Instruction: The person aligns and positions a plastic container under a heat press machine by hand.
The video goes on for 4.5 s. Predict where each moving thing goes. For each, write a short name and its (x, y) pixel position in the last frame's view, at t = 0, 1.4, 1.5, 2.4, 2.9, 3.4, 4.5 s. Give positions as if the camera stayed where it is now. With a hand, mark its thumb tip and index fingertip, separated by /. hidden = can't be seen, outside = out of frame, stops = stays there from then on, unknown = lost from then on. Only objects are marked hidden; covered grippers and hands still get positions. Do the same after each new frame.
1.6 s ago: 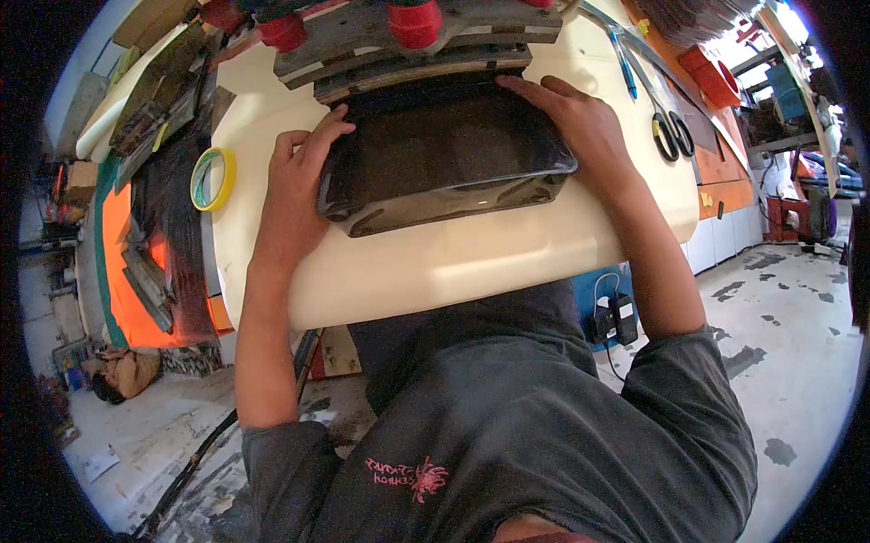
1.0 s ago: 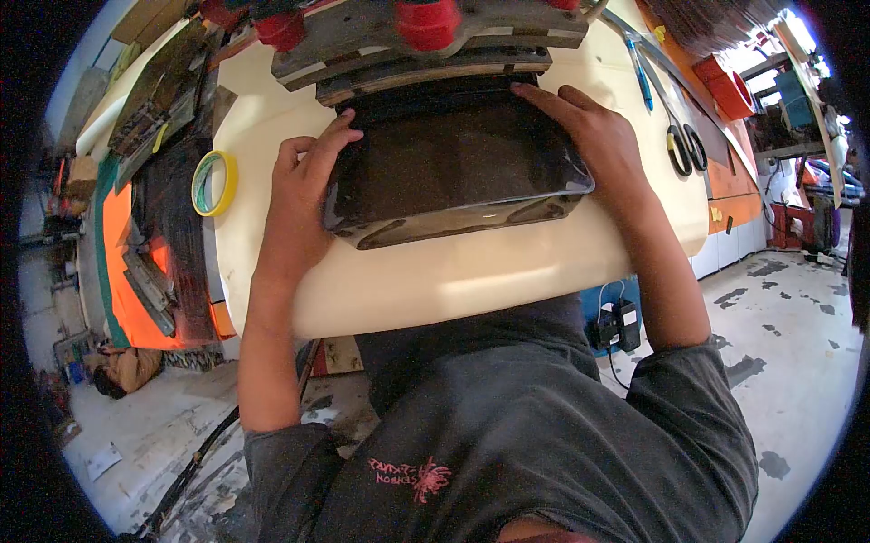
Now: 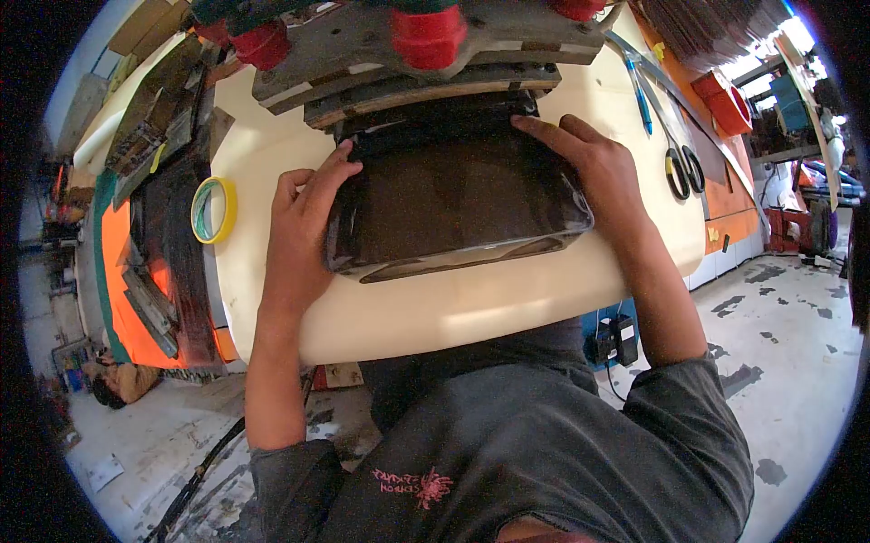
left hand: (355, 229)/(357, 164) (337, 219)/(353, 163) (337, 219)/(352, 163) (348, 221)/(356, 164) (357, 228)/(360, 166) (354, 225)/(359, 165) (344, 224)/(355, 167)

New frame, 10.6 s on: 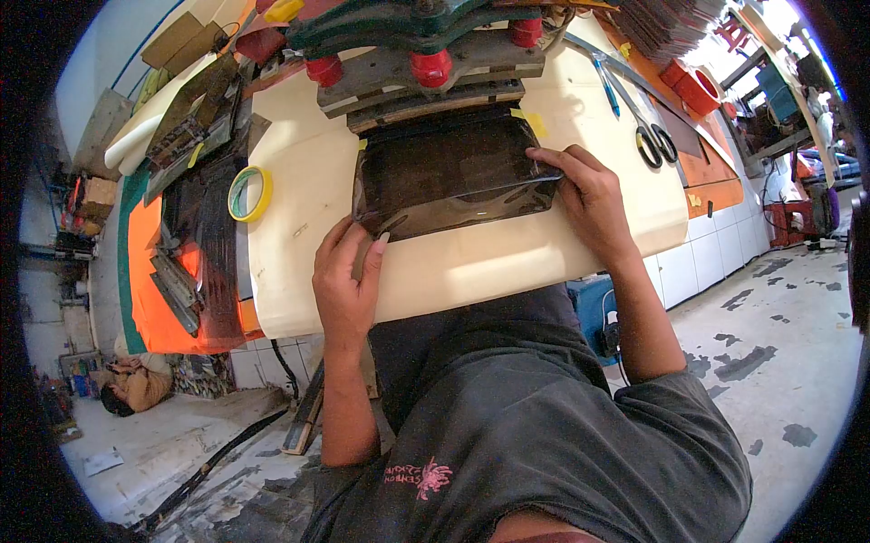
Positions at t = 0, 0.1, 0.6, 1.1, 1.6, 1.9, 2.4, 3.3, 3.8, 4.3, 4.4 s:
left hand: (378, 242)/(362, 228) (378, 242)/(362, 228) (378, 242)/(361, 229) (378, 243)/(362, 231) (379, 243)/(362, 231) (382, 244)/(360, 230) (351, 249)/(341, 199) (352, 201)/(371, 147) (364, 204)/(373, 149) stops
right hand: (566, 179)/(536, 150) (563, 180)/(536, 151) (568, 180)/(537, 151) (566, 179)/(536, 151) (570, 178)/(537, 151) (568, 178)/(537, 143) (557, 153)/(538, 120) (539, 147)/(511, 106) stops

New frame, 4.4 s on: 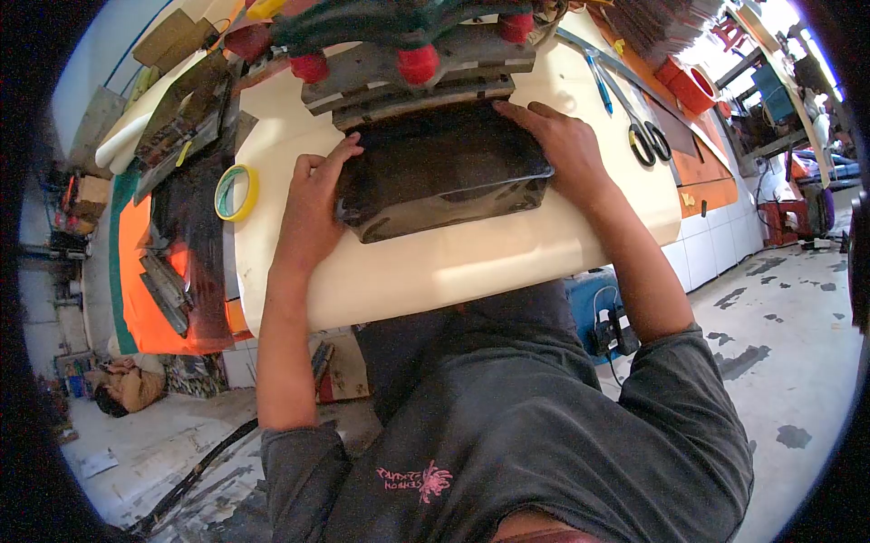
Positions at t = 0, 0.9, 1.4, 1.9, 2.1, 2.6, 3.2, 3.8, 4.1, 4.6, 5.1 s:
left hand: (355, 206)/(358, 142) (352, 207)/(360, 145) (357, 205)/(361, 146) (353, 209)/(360, 145) (350, 206)/(361, 145) (347, 198)/(358, 144) (325, 174)/(333, 136) (344, 161)/(342, 139) (347, 162)/(343, 132) (345, 167)/(357, 133) (345, 167)/(355, 131)
right hand: (523, 141)/(500, 102) (524, 141)/(500, 100) (525, 139)/(498, 102) (528, 136)/(499, 100) (527, 137)/(497, 102) (531, 135)/(501, 97) (531, 125)/(518, 103) (533, 123)/(517, 104) (520, 113)/(501, 97) (518, 127)/(494, 103) (516, 130)/(493, 103)

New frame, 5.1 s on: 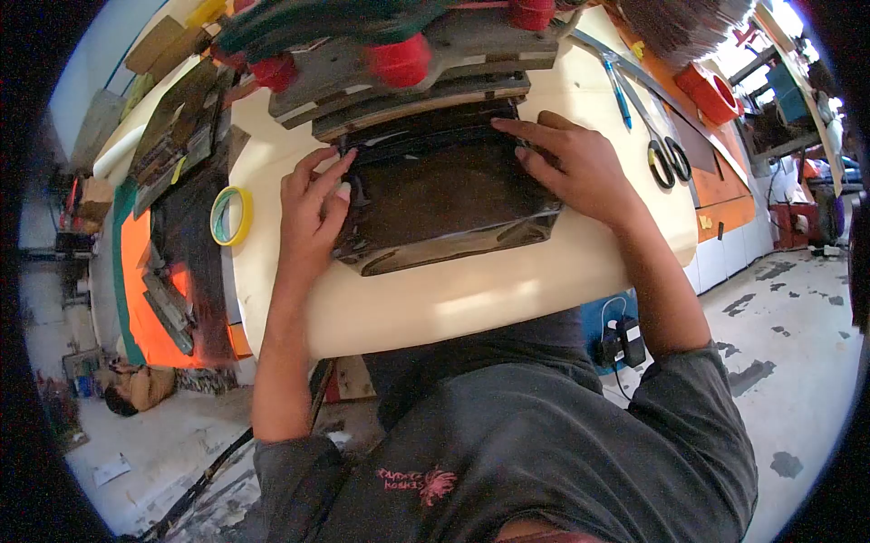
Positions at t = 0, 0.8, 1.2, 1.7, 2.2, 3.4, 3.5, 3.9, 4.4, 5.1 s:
left hand: (341, 193)/(349, 153) (333, 183)/(337, 157) (304, 153)/(308, 134) (312, 124)/(311, 101) (316, 123)/(310, 101) (317, 125)/(321, 104) (318, 124)/(321, 102) (318, 123)/(322, 103) (316, 120)/(320, 103) (314, 119)/(313, 106)
right hand: (526, 152)/(501, 120) (548, 130)/(533, 113) (556, 108)/(546, 90) (519, 66)/(521, 57) (521, 64)/(520, 54) (516, 72)/(511, 58) (514, 71)/(507, 57) (523, 74)/(514, 62) stops

